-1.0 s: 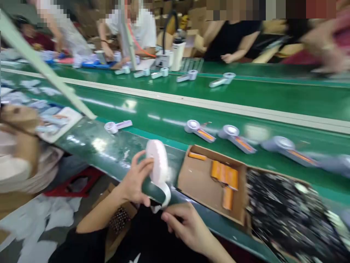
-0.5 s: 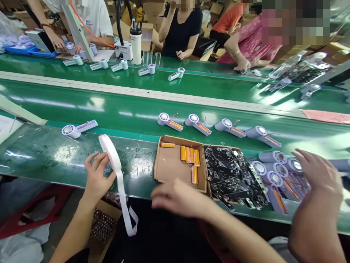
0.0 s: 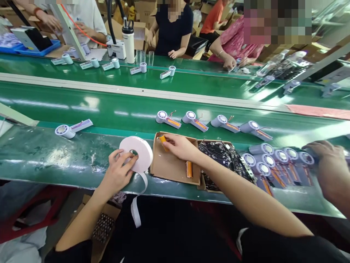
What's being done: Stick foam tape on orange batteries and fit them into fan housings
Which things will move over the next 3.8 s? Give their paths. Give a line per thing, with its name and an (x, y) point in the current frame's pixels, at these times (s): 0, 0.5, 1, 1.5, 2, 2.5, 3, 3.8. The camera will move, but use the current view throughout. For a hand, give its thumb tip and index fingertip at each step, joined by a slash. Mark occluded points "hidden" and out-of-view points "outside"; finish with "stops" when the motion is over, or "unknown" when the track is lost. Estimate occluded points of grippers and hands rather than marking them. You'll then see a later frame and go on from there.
white foam tape roll: (136, 154) (143, 153) (152, 152) (125, 163) (116, 162) stops
orange battery: (163, 140) (169, 148) (185, 152) (245, 150) (200, 159) (124, 109) (134, 117) (141, 121)
lavender fan housing: (72, 129) (72, 129) (72, 129) (72, 129) (86, 128) (132, 124) (133, 125) (140, 124)
left hand: (130, 164)/(138, 157) (133, 165)/(148, 158) (141, 163)/(161, 160) (127, 181)/(132, 168) (89, 126)/(91, 128) (127, 126)/(132, 126) (134, 124)/(134, 124) (139, 118)/(140, 119)
right hand: (162, 145)/(159, 143) (162, 155)/(159, 149) (172, 162)/(168, 154) (237, 148)/(243, 133) (203, 157)/(210, 148) (128, 114)/(131, 105) (137, 121)/(136, 115) (143, 126)/(141, 124)

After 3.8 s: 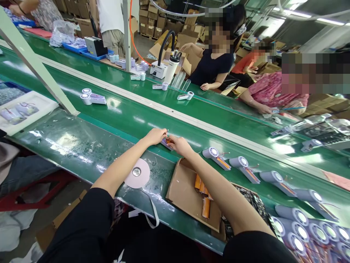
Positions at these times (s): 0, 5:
orange battery: (170, 140) (211, 153)
lavender fan housing: (166, 142) (204, 153)
left hand: (166, 135)/(166, 136) (105, 192)/(103, 193)
right hand: (167, 144)/(165, 141) (190, 239)/(188, 234)

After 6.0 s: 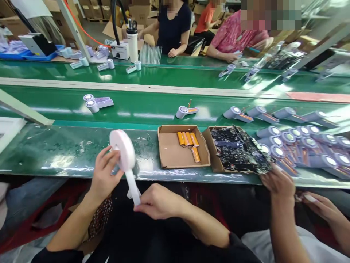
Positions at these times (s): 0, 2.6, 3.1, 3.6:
orange battery: hidden (183, 146) (210, 154) (222, 150)
lavender fan housing: (100, 104) (100, 104) (100, 104) (139, 106)
right hand: (137, 212)/(145, 213) (178, 152)/(174, 144) (212, 150)/(220, 144) (213, 149)/(226, 149)

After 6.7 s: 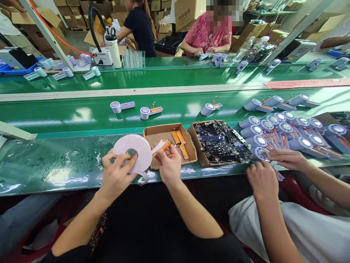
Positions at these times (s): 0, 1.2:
white foam tape roll: (132, 153) (124, 160)
orange battery: (161, 148) (137, 111)
lavender fan housing: (121, 107) (128, 111)
left hand: (136, 166)/(140, 157) (134, 108)/(136, 110)
right hand: (156, 147)/(158, 141) (135, 113)/(135, 109)

